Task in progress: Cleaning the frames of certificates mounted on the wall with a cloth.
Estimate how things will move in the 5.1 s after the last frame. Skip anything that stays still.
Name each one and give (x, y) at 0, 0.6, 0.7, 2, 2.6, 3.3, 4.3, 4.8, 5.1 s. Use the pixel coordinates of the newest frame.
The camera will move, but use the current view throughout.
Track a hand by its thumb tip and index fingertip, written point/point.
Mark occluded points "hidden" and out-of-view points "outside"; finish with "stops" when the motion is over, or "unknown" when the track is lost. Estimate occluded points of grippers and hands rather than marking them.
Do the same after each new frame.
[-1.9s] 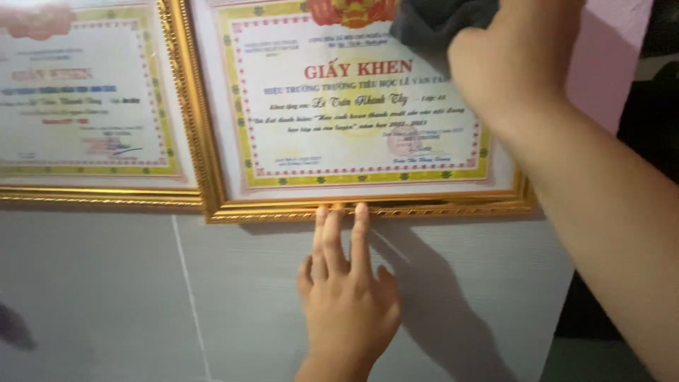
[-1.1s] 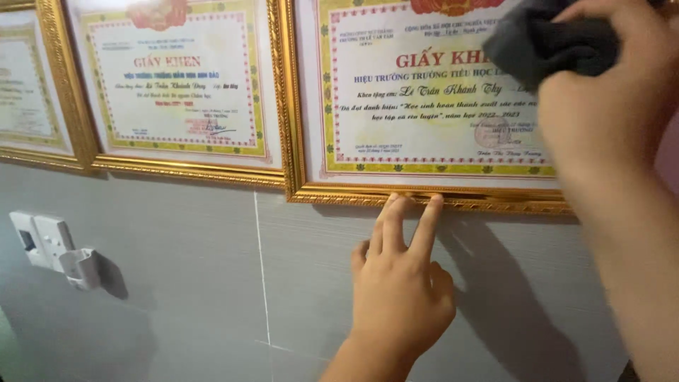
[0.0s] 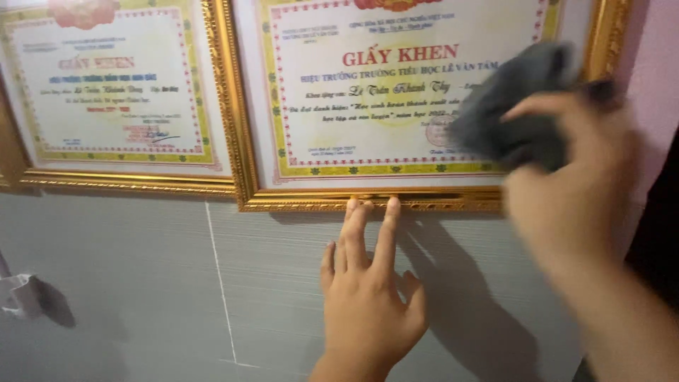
dark gray cloth: (515, 109) (472, 136) (461, 134) (441, 156) (456, 122) outside (238, 95) (344, 163) (484, 145)
left hand: (406, 281)/(389, 201) (405, 285)/(398, 211) (401, 284)/(399, 208) (377, 253)/(394, 204) (363, 269)/(331, 173) (372, 276)/(326, 176) (379, 297)/(336, 195) (350, 297)/(335, 208) (342, 299)/(333, 193)
right hand: (546, 158)/(532, 125) (493, 177)/(474, 150) (484, 174)/(467, 149) (466, 195)/(441, 160) (488, 174)/(463, 141) (554, 76)/(535, 39) (266, 120)/(233, 95) (377, 196)/(344, 163) (504, 192)/(481, 150)

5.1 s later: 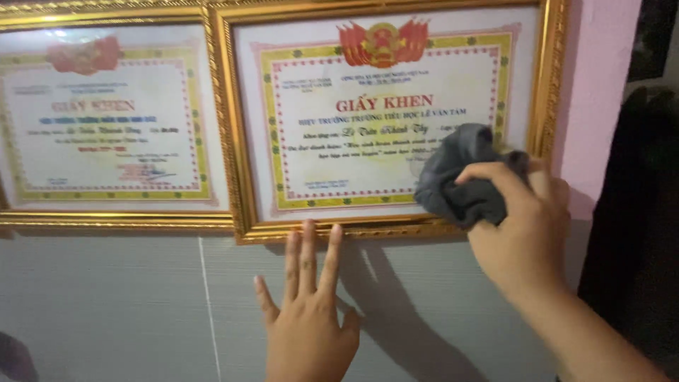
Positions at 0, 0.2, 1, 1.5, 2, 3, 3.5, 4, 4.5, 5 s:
dark gray cloth: (465, 177) (473, 179) (476, 189) (479, 68) (409, 207) (310, 70) (318, 51) (262, 198) (254, 157) (310, 26)
left hand: (348, 316)/(338, 218) (357, 315)/(333, 220) (357, 306)/(329, 220) (362, 310)/(329, 220) (365, 311)/(328, 216) (359, 332)/(340, 226) (360, 329)/(338, 220) (354, 322)/(331, 244) (357, 325)/(334, 233) (354, 328)/(335, 228)
right hand: (483, 215)/(464, 181) (490, 220)/(476, 183) (499, 231)/(478, 194) (515, 110)/(492, 80) (434, 241)/(408, 215) (334, 112)/(316, 88) (362, 87)/(326, 60) (295, 217)/(258, 202) (268, 175)/(251, 155) (342, 59)/(312, 27)

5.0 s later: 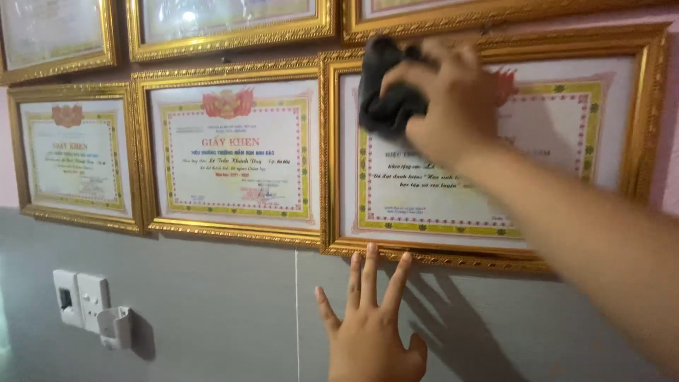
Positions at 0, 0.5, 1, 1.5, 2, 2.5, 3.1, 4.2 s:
dark gray cloth: (390, 90) (422, 160) (458, 241) (526, 153) (572, 89) (523, 175) (521, 166) (565, 143)
right hand: (414, 113)/(392, 91) (428, 186)/(420, 163) (487, 265)/(457, 246) (550, 198)/(525, 159) (596, 131)/(583, 100) (552, 211)/(520, 186) (547, 195)/(528, 169) (589, 187)/(560, 146)

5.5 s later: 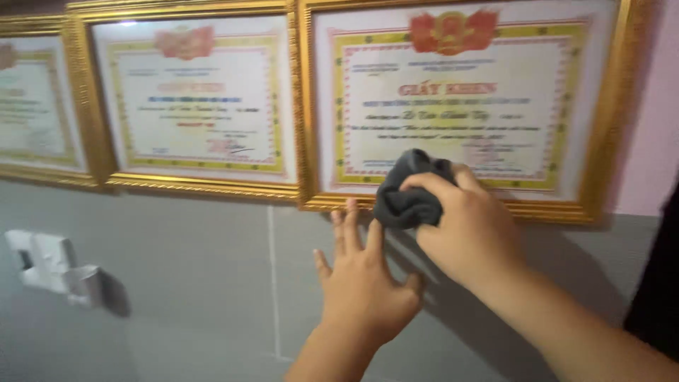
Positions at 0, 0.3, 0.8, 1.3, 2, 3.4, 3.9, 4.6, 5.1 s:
dark gray cloth: (411, 191) (342, 174) (385, 36) (559, 86) (354, 180) (431, 172) (500, 141) (505, 166) (522, 136)
left hand: (417, 282)/(376, 203) (414, 286)/(372, 216) (374, 282)/(367, 207) (385, 275)/(360, 200) (400, 283)/(367, 212) (380, 277)/(373, 203) (405, 276)/(376, 202) (417, 260)/(376, 205) (409, 265)/(378, 200)
right hand: (428, 220)/(410, 184) (370, 195)/(338, 171) (402, 65)/(380, 30) (584, 131)/(572, 79) (361, 194)/(352, 183) (431, 199)/(424, 178) (508, 174)/(494, 142) (520, 198)/(496, 173) (531, 175)/(518, 142)

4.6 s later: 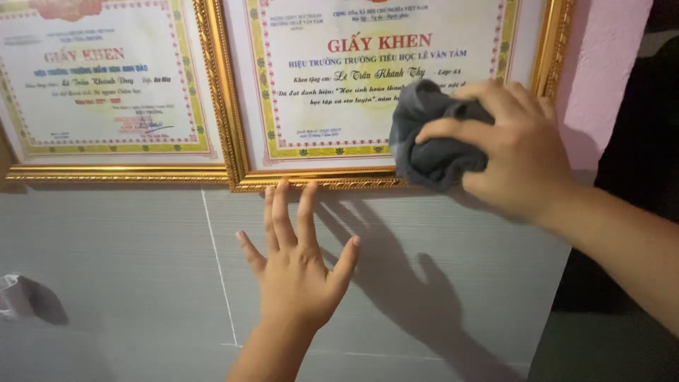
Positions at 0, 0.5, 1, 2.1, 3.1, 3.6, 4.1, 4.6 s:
dark gray cloth: (437, 136) (451, 103) (461, 70) (437, 94) (454, 111) (450, 37) (394, 26) (336, 35)
left hand: (356, 241)/(309, 186) (349, 247)/(310, 181) (358, 253)/(313, 183) (362, 258)/(312, 182) (355, 258)/(312, 180) (350, 258)/(306, 179) (346, 259)/(311, 178) (312, 263)/(290, 211)
right hand: (453, 168)/(427, 144) (463, 144)/(446, 109) (481, 110)/(465, 79) (462, 144)/(439, 109) (470, 144)/(453, 121) (473, 84)/(454, 52) (423, 60)/(400, 26) (364, 78)/(343, 50)

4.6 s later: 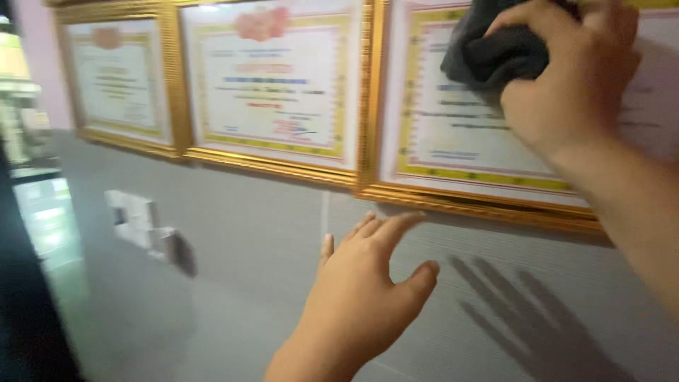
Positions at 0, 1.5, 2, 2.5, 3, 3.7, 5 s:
dark gray cloth: (495, 48) (503, 134) (602, 193) (603, 178) (588, 177) (664, 59) (581, 143)
left hand: (432, 270)/(414, 215) (445, 296)/(446, 276) (501, 248)/(502, 172) (522, 271)/(507, 163) (549, 263)/(510, 170) (547, 272)/(518, 160) (538, 279)/(509, 171)
right hand: (517, 92)/(501, 63) (529, 162)/(506, 135) (629, 230)/(595, 197) (625, 223)/(596, 189) (588, 213)/(579, 184) (663, 116)/(658, 76) (601, 189)/(582, 151)

